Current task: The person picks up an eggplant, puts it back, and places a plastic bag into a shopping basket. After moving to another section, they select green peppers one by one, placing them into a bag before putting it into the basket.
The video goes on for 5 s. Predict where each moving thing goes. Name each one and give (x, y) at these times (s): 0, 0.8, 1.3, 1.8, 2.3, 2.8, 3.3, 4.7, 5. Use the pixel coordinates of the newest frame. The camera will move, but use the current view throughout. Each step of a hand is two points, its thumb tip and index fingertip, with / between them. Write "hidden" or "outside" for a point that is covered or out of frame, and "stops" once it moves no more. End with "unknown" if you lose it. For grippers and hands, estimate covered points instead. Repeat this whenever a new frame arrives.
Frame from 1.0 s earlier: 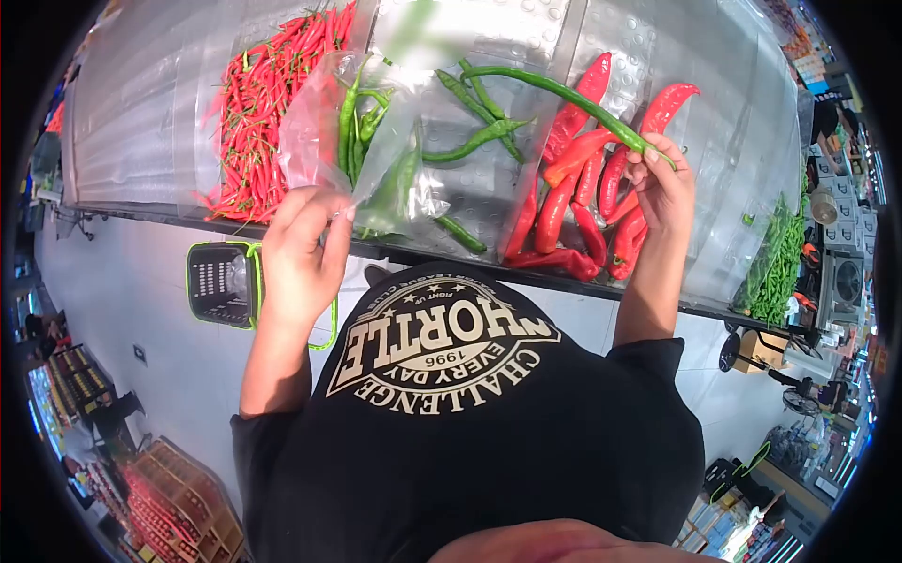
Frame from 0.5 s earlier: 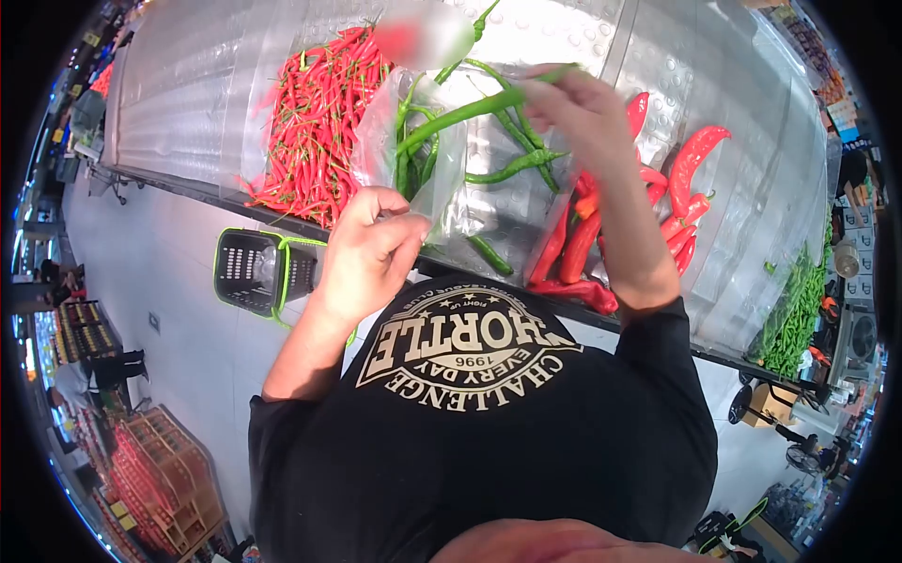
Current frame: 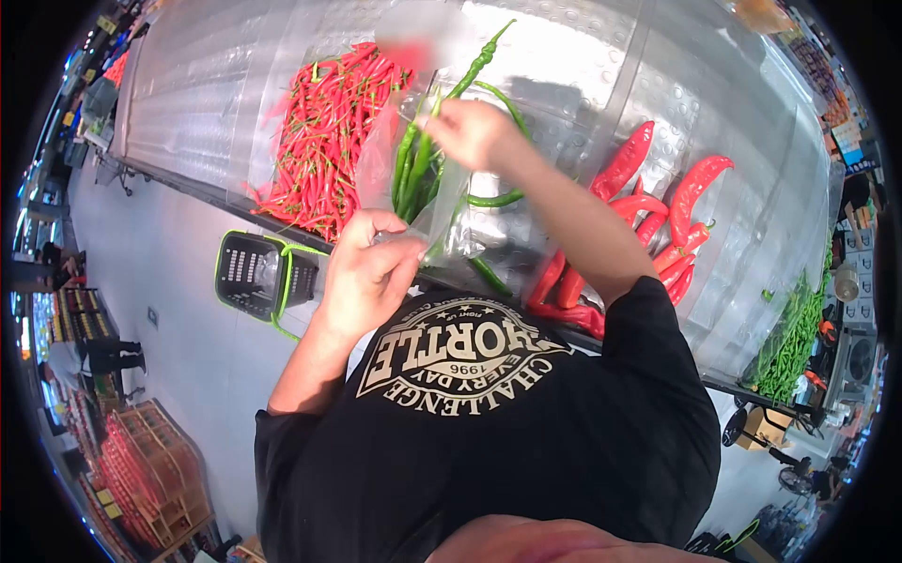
clear plastic bag of green peppers: (413, 172) (416, 180) (413, 174) (418, 178) (417, 174) (413, 173) (415, 174) (420, 182) (427, 184)
long wrinkled green pepper: (476, 66) (474, 69) (479, 59) (554, 41) (518, 62) (482, 82) stops
slender curved green pepper: (512, 110) (512, 110) (512, 110) (512, 110) (512, 110) (507, 118) (554, 76) hidden hidden
left hand: (413, 255)/(418, 243) (413, 264)/(413, 252) (404, 256)/(394, 220) (400, 243)/(393, 212) (397, 243)/(391, 213) (396, 239)/(389, 210) (399, 240)/(392, 212) (383, 185)/(348, 155) (366, 179)/(371, 182)
right hand: (421, 123)/(447, 132) (479, 51)/(504, 48) (488, 39)/(503, 33) (629, 24)/(624, 24) (553, 14)/(558, 12) (521, 138)/(533, 136) (555, 61)/(562, 77) (464, 141)/(468, 140) (471, 125)/(465, 132)

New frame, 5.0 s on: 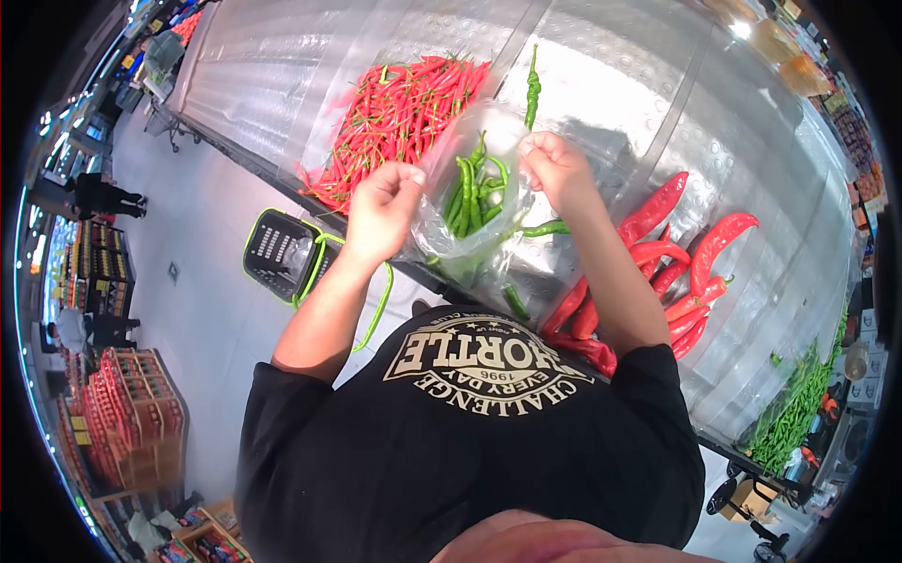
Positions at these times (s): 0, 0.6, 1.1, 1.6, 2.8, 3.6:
clear plastic bag of green peppers: (472, 194) (403, 273) (260, 386) (212, 423) (232, 287) (271, 251)
left hand: (419, 178)/(423, 183) (363, 283)/(329, 217) (277, 379)/(277, 365) (213, 420)/(208, 400) (220, 289)/(219, 287) (268, 242)/(270, 238)
right hand: (520, 149)/(514, 154) (479, 257)/(473, 256) (248, 391)/(249, 392) (197, 406)/(201, 405) (400, 326)/(410, 324) (387, 324)/(402, 323)

